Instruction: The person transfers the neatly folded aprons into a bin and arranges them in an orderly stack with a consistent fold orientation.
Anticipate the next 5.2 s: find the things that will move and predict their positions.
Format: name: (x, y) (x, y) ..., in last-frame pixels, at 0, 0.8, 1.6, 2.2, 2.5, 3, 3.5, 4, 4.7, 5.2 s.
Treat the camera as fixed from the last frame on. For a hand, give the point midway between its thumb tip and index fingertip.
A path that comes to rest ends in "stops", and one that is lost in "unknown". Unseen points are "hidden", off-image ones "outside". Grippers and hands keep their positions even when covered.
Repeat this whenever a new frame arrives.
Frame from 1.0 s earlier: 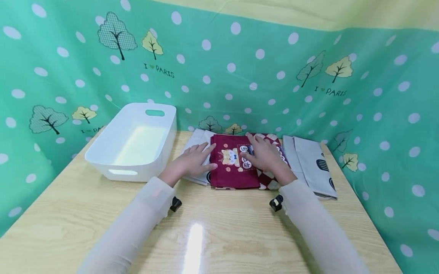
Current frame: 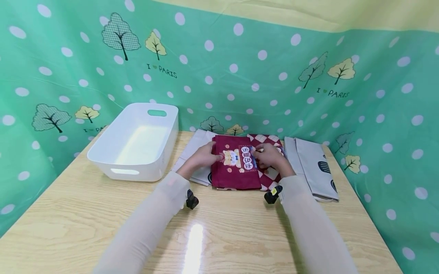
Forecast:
solid maroon apron with cartoon dog print: (235, 162) (236, 162) (236, 159) (237, 157) (237, 154) (235, 149) (230, 144) (221, 142) (209, 139) (201, 138)
left hand: (216, 149) (213, 155) (217, 152) (216, 148) (217, 145) (214, 139) (209, 134) (198, 131) (185, 127) (176, 126)
right hand: (251, 151) (250, 155) (251, 153) (253, 151) (254, 148) (253, 142) (248, 137) (241, 133) (230, 130) (222, 128)

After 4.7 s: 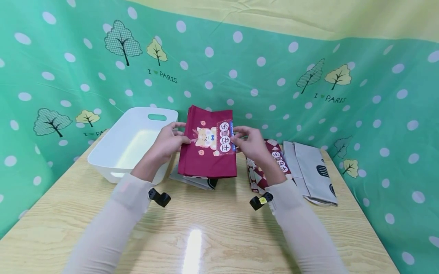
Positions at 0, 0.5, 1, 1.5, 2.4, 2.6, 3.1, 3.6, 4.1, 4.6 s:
solid maroon apron with cartoon dog print: (209, 142) (201, 141) (192, 140) (180, 135) (158, 128) (154, 128) (146, 129) (139, 139) (141, 152) (141, 152)
left hand: (185, 131) (177, 129) (167, 128) (155, 123) (134, 115) (131, 115) (124, 117) (116, 121) (127, 124) (148, 125)
right hand: (229, 133) (222, 131) (214, 129) (202, 124) (179, 118) (175, 119) (167, 123) (162, 129) (164, 129) (176, 128)

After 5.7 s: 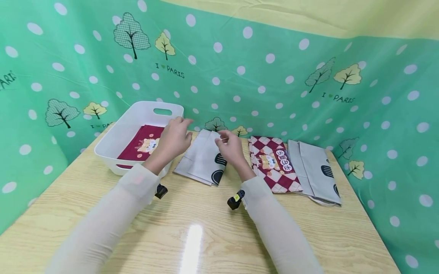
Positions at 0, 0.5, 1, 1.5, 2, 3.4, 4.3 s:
light gray apron with black utensil print: (204, 157) (204, 157) (210, 158) (212, 159) (215, 159) (216, 158) (219, 159)
left hand: (188, 127) (200, 134) (202, 149) (203, 157) (205, 158) (194, 150) (197, 151)
right hand: (215, 135) (221, 142) (214, 153) (218, 158) (223, 156) (233, 153) (233, 153)

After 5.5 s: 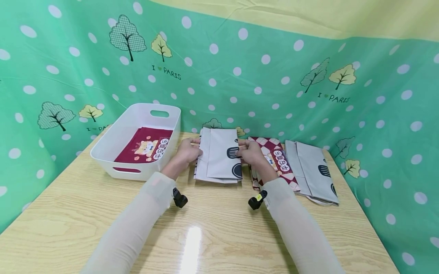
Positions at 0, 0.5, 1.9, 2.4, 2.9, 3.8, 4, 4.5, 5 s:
light gray apron with black utensil print: (219, 155) (218, 151) (211, 137) (204, 133) (193, 133) (170, 132) (167, 131) (159, 130) (149, 130)
left hand: (197, 148) (196, 142) (187, 126) (181, 124) (171, 123) (151, 123) (147, 123) (139, 121) (129, 120)
right hand: (234, 148) (234, 143) (229, 126) (223, 123) (214, 121) (195, 118) (191, 117) (181, 117) (171, 118)

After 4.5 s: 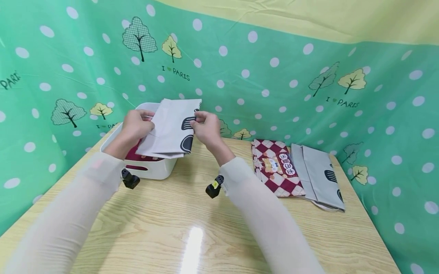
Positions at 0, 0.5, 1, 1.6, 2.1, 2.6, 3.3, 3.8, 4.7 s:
light gray apron with black utensil print: (171, 128) (161, 127) (155, 128) (153, 128) (156, 143) stops
left hand: (148, 120) (139, 119) (132, 118) (127, 119) (130, 119) (142, 120) (171, 122) (191, 126) (223, 141)
right hand: (189, 117) (179, 118) (172, 121) (170, 124) (176, 127) (182, 127) (209, 132) (239, 135) (277, 139)

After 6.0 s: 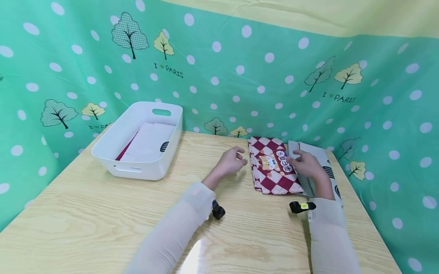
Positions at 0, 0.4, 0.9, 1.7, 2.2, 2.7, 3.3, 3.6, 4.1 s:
maroon and cream checkered apron: (273, 164) (273, 164) (272, 164) (271, 164) (268, 165) (264, 164) (262, 161) (262, 160) (258, 157)
left hand: (244, 157) (250, 158) (253, 160) (253, 161) (251, 163) (246, 162) (242, 158) (241, 157) (237, 155)
right hand: (290, 156) (289, 160) (290, 162) (287, 165) (282, 166) (278, 164) (276, 159) (276, 157) (272, 154)

